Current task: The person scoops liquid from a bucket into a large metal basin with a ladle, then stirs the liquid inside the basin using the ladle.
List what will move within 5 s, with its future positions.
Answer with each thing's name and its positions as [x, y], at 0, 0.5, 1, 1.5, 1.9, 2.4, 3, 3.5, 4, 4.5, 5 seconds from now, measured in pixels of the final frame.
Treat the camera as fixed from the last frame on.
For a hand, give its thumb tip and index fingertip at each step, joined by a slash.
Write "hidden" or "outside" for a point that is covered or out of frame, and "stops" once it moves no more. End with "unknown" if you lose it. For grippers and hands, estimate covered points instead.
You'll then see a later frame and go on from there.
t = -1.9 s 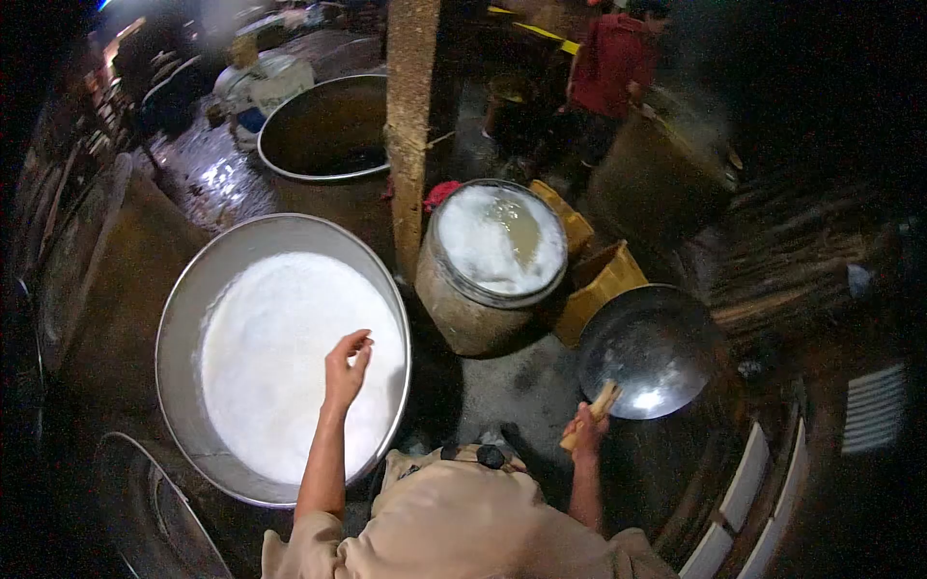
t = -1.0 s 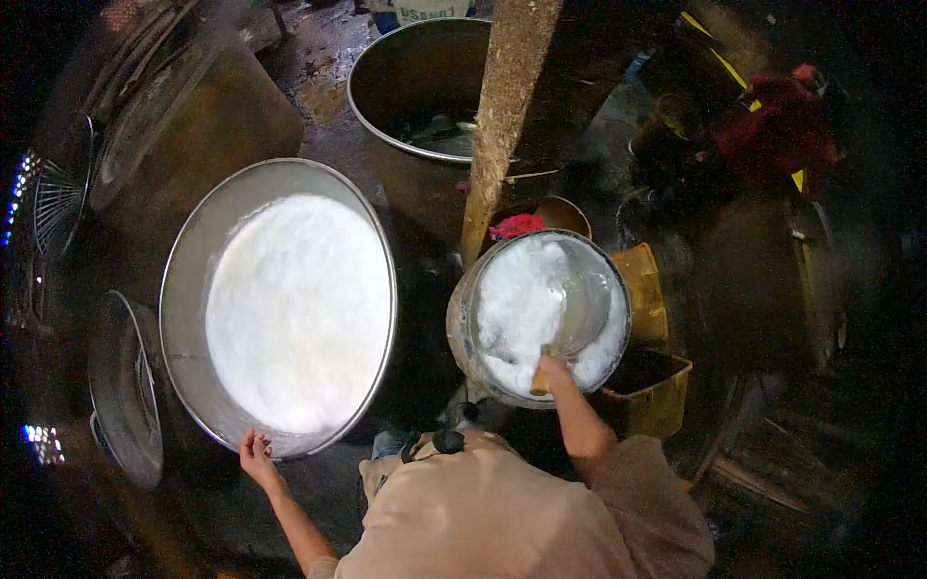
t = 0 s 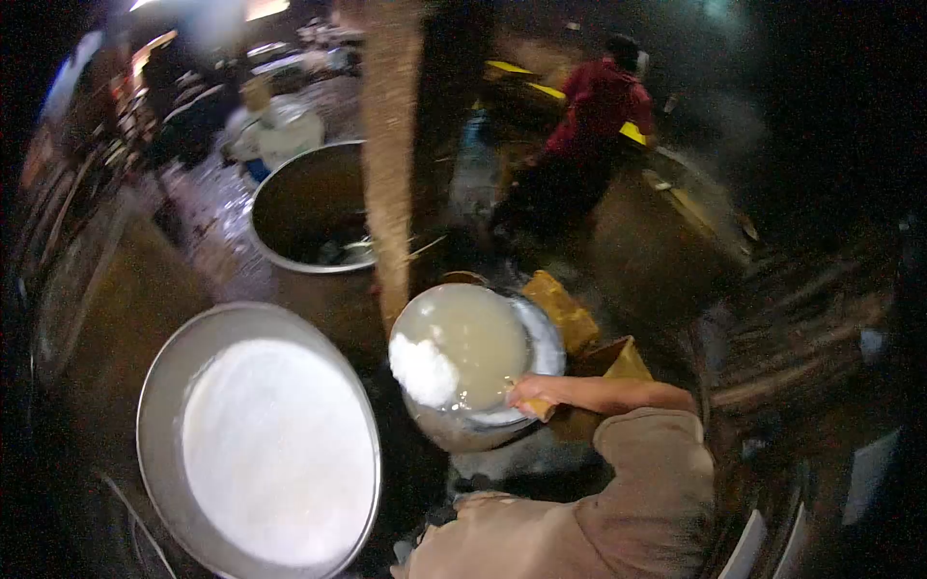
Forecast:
metal ladle with wooden handle: [391, 391] [285, 440] [273, 470] [312, 332] [511, 309] [480, 343] [492, 342] [339, 407] [257, 474] [279, 416] [482, 300]

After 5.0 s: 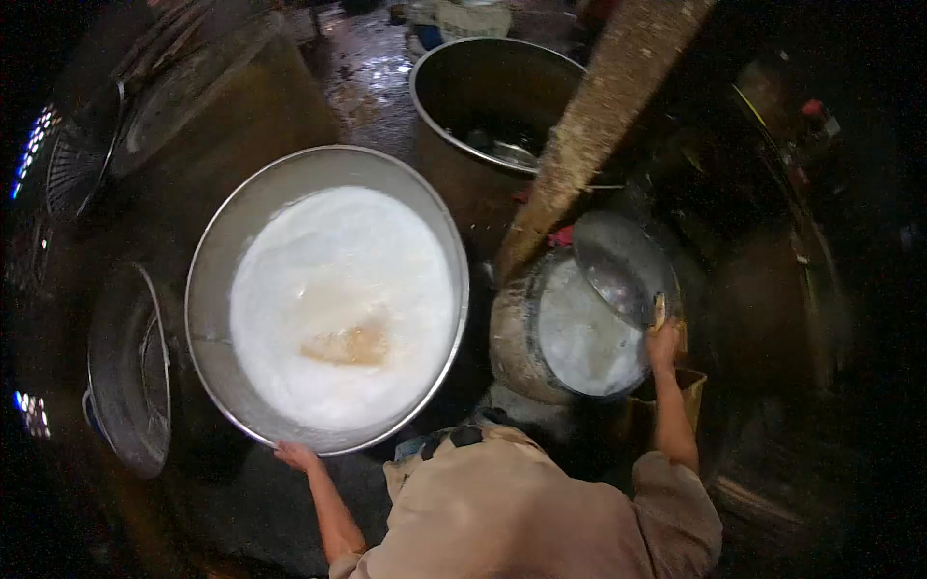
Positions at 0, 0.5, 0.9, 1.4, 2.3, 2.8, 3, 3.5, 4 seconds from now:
metal ladle with wooden handle: [626, 271] [585, 306] [599, 314] [561, 301] [322, 325] [420, 224] [579, 226] [621, 302] [588, 309]
left hand: [277, 442]/[278, 442] [319, 445]/[315, 456] [318, 441]/[314, 452] [303, 446]/[309, 449] [260, 432]/[262, 437] [262, 430]/[267, 434] [270, 433]/[272, 437] [323, 439]/[325, 448] [326, 438]/[336, 445]
right hand: [649, 330]/[662, 328] [570, 356]/[570, 357] [598, 372]/[600, 376] [590, 377]/[594, 377] [342, 376]/[343, 378] [471, 272]/[487, 262] [591, 295]/[609, 292] [610, 358]/[619, 354] [575, 362]/[579, 363]

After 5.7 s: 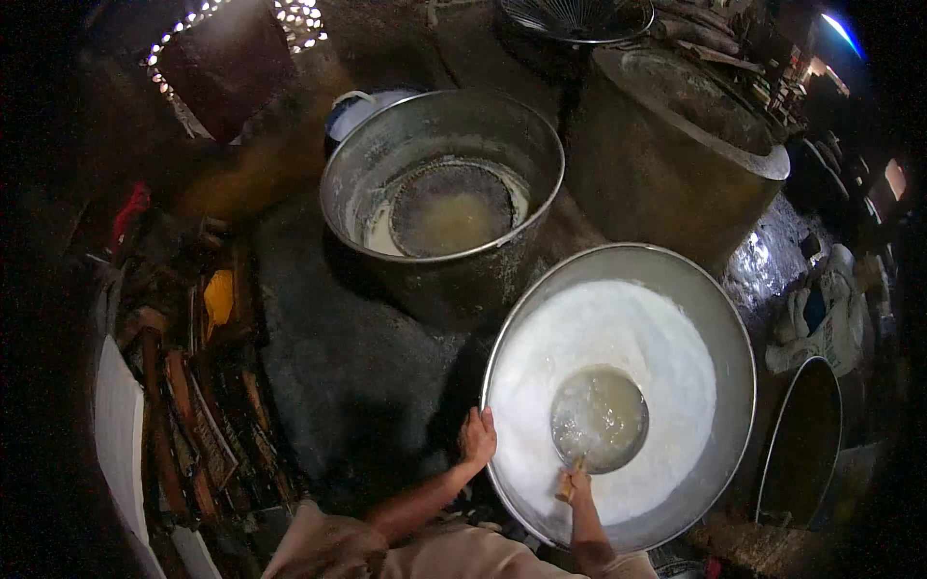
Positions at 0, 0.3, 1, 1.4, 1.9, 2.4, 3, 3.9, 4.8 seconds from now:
metal ladle with wooden handle: [598, 423] [696, 463] outside outside outside outside [608, 418] [674, 443] [585, 311]
left hand: [487, 411]/[479, 414] [485, 409]/[480, 410] [497, 474]/[482, 468] [504, 487]/[493, 487] [495, 473]/[482, 477] [501, 487]/[486, 487] [483, 429]/[474, 428] [483, 423]/[473, 419] [416, 370]/[418, 371]
right hand: [574, 464]/[570, 468] [680, 515]/[686, 514] outside outside outside outside [562, 469]/[562, 473] [657, 493]/[658, 494] [607, 349]/[616, 339]

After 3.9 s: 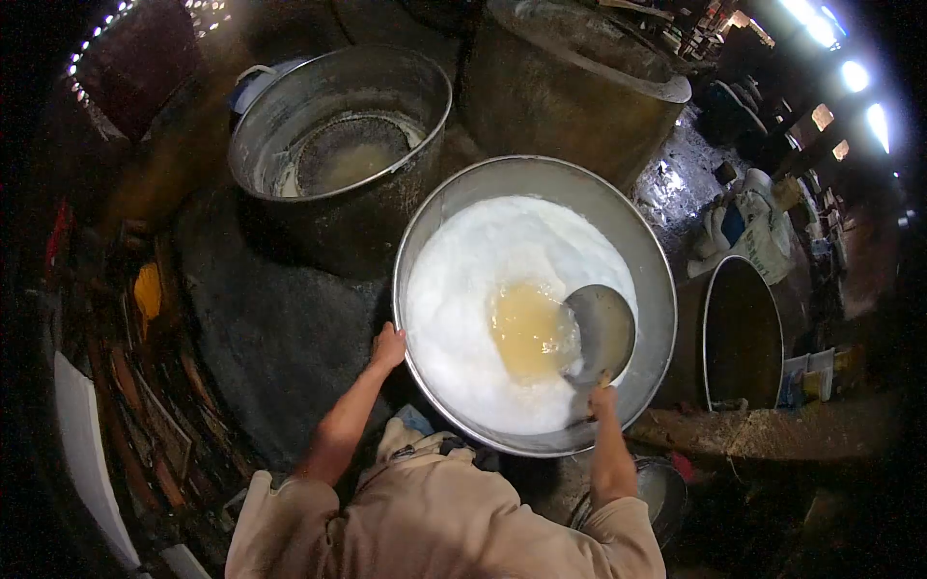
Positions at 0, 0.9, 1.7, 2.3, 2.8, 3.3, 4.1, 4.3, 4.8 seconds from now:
metal ladle with wooden handle: [598, 336] [481, 216] [525, 364] [606, 332] [517, 329] [451, 282] [491, 301] [506, 342] [575, 373]
left hand: [401, 331]/[393, 331] [332, 291]/[334, 292] [395, 287]/[388, 265] [394, 298]/[388, 265] [398, 299]/[390, 266] [400, 275]/[396, 252] stops
right hand: [594, 387]/[595, 389] [506, 245]/[514, 236] [547, 398]/[553, 393] [622, 373]/[628, 366] [530, 375]/[537, 369] [477, 343]/[492, 326] [511, 333]/[514, 329] [525, 370]/[529, 369] [617, 415]/[623, 399]

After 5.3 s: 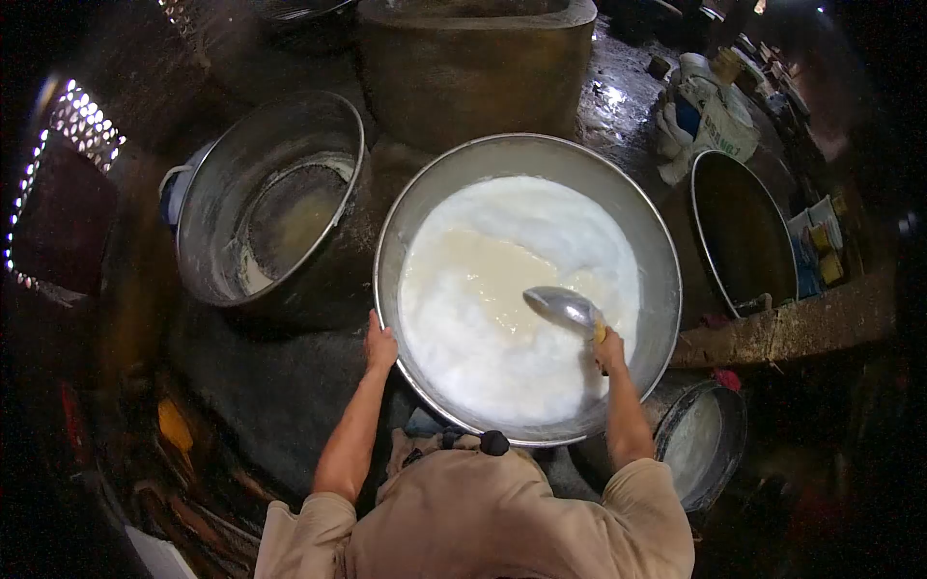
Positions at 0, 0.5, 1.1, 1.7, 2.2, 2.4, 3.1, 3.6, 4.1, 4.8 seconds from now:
metal ladle with wooden handle: [563, 308] [473, 334] [442, 239] [510, 335] [589, 359] [617, 294] [493, 339] [437, 268] [460, 291] [574, 369]
right hand: [600, 339]/[601, 332] [505, 380]/[512, 364] [482, 267]/[484, 254] [536, 357]/[542, 352] [646, 383]/[647, 363] [649, 338]/[654, 323] [521, 380]/[527, 368] [491, 317]/[496, 291] [498, 309]/[499, 305] [624, 394]/[623, 375]

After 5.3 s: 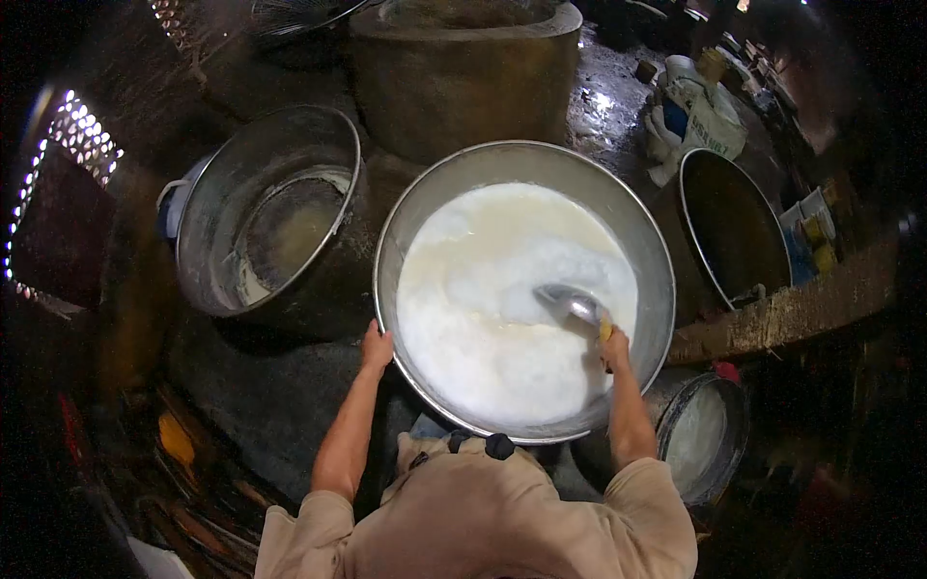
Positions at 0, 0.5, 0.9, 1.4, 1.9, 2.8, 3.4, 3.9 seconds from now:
metal ladle with wooden handle: [574, 305] [485, 339] [441, 284] [465, 288] [543, 363] [528, 324] [441, 307] [458, 277]
right hand: [605, 336]/[608, 330] [512, 379]/[518, 367] [498, 328]/[501, 298] [500, 309]/[502, 302] [578, 386]/[581, 374] [559, 362]/[562, 350] [494, 358]/[499, 328] [492, 296]/[493, 292]

